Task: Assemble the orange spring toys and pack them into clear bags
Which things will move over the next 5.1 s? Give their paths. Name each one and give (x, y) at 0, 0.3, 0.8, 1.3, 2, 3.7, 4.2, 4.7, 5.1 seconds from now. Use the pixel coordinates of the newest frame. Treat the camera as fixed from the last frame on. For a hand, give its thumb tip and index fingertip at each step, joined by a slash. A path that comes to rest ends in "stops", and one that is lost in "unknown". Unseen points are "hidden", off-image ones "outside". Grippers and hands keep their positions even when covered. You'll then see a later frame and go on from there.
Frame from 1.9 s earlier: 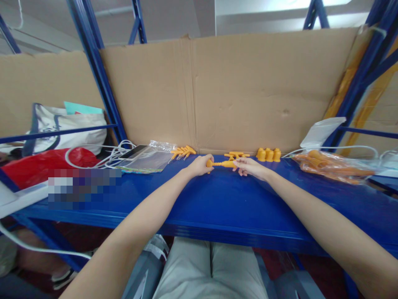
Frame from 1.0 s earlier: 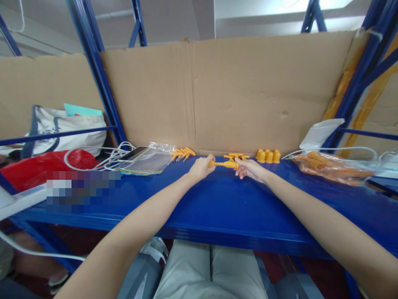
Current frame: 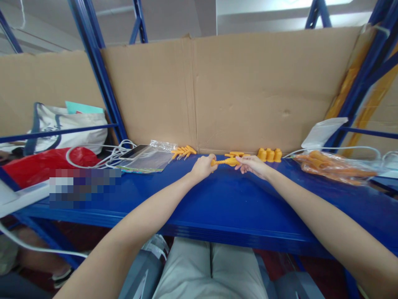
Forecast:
orange T-handle with metal spiral: (218, 162) (219, 162) (221, 159) (237, 151) (243, 154) hidden (245, 155) stops
orange bell-shaped sleeve: (232, 162) (233, 162) (236, 158) (246, 152) (247, 160) hidden (247, 162) stops
orange T-handle with metal spiral: hidden hidden hidden hidden hidden hidden (206, 166) (210, 167) (215, 169)
left hand: (214, 165)/(215, 161) (214, 164)/(214, 160) (219, 166)/(219, 155) (187, 161)/(185, 153) (187, 159)/(187, 158) unknown
right hand: (233, 158)/(234, 165) (234, 156)/(234, 164) (238, 153)/(237, 159) (240, 154)/(242, 149) (244, 160)/(244, 155) (229, 154)/(230, 152) (261, 155)/(261, 153) (260, 155)/(262, 152) (253, 161)/(257, 160)

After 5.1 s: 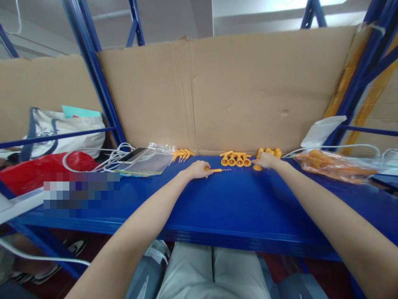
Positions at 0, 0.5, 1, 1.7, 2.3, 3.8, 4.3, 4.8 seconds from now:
orange bell-shaped sleeve: (257, 166) (254, 165) (239, 167) (238, 167) (232, 167) stops
right hand: (253, 161)/(257, 160) (249, 169)/(252, 169) (243, 170)/(241, 165) (240, 171)/(239, 166) (232, 171)/(231, 163) (234, 165)/(235, 168) (234, 157)/(235, 171) (234, 157)/(235, 171)

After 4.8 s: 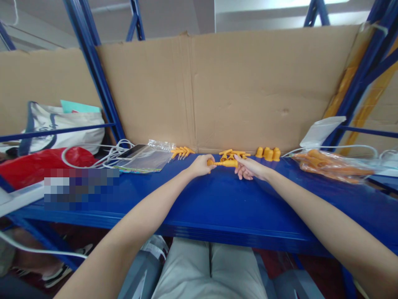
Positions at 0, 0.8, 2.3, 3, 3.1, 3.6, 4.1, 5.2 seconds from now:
orange T-handle with metal spiral: (217, 164) (217, 163) (248, 153) (248, 153) (248, 153) (248, 153) (248, 153) (241, 153)
orange bell-shaped sleeve: (231, 164) (231, 163) (250, 161) (250, 160) (250, 160) hidden hidden (252, 155)
clear plastic bag: (150, 158) (150, 158) (150, 158) (150, 158) (149, 157) (135, 140) (191, 134) (198, 160)
left hand: (215, 166)/(215, 164) (215, 165)/(215, 163) (211, 166)/(213, 167) (167, 164)/(158, 159) (166, 164)/(161, 159) (151, 149)/(142, 139) (194, 151)/(204, 151) (216, 171)/(222, 169)
right hand: (233, 155)/(234, 170) (232, 155)/(231, 168) (249, 163)/(246, 156) (247, 164)/(242, 156) (247, 164)/(243, 156) (247, 164)/(242, 155) (244, 164)/(239, 158) (250, 156)/(249, 153)

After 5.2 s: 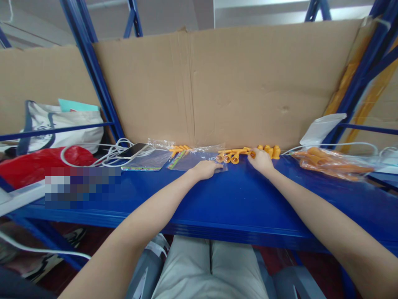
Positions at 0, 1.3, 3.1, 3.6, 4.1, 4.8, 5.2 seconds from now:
orange bell-shaped sleeve: (243, 159) (243, 159) (243, 159) (243, 159) (243, 159) (243, 159) (256, 153)
orange T-handle with metal spiral: (241, 151) (235, 154) (224, 167) (221, 166) (215, 167) (218, 169) (206, 171)
orange bell-shaped sleeve: (252, 154) (222, 162) (208, 167) (205, 165) (199, 166) (208, 168) (200, 169)
clear plastic bag: (198, 159) (198, 156) (213, 163) (226, 166) (220, 166) (222, 167) (215, 168)
left hand: (216, 169)/(222, 168) (211, 159)/(215, 161) (193, 164)/(188, 165) (199, 165)/(191, 166) unknown
right hand: (250, 154)/(249, 151) (239, 150)/(239, 149) (224, 170)/(219, 165) (220, 170)/(216, 166) (218, 171)/(215, 164) (218, 171)/(214, 166) (255, 151)/(253, 150)

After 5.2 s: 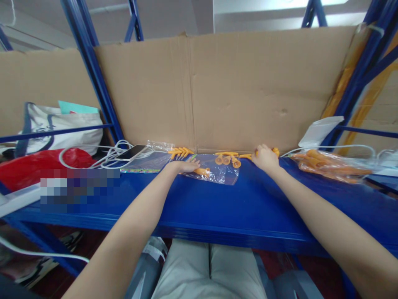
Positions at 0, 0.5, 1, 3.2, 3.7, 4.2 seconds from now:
orange T-handle with metal spiral: (246, 156) (246, 152) (245, 159) (202, 166) (196, 164) (193, 165)
orange bell-shaped sleeve: (256, 155) (263, 150) (229, 173) (217, 167) (209, 166) (206, 165)
left hand: (200, 166)/(201, 162) (197, 165)/(197, 157) (200, 158)/(198, 154) unknown
right hand: (254, 153)/(252, 153) (261, 149)/(259, 149) (246, 159)/(243, 156) (221, 169)/(219, 166) (246, 163)/(234, 155) (241, 166)/(235, 165)

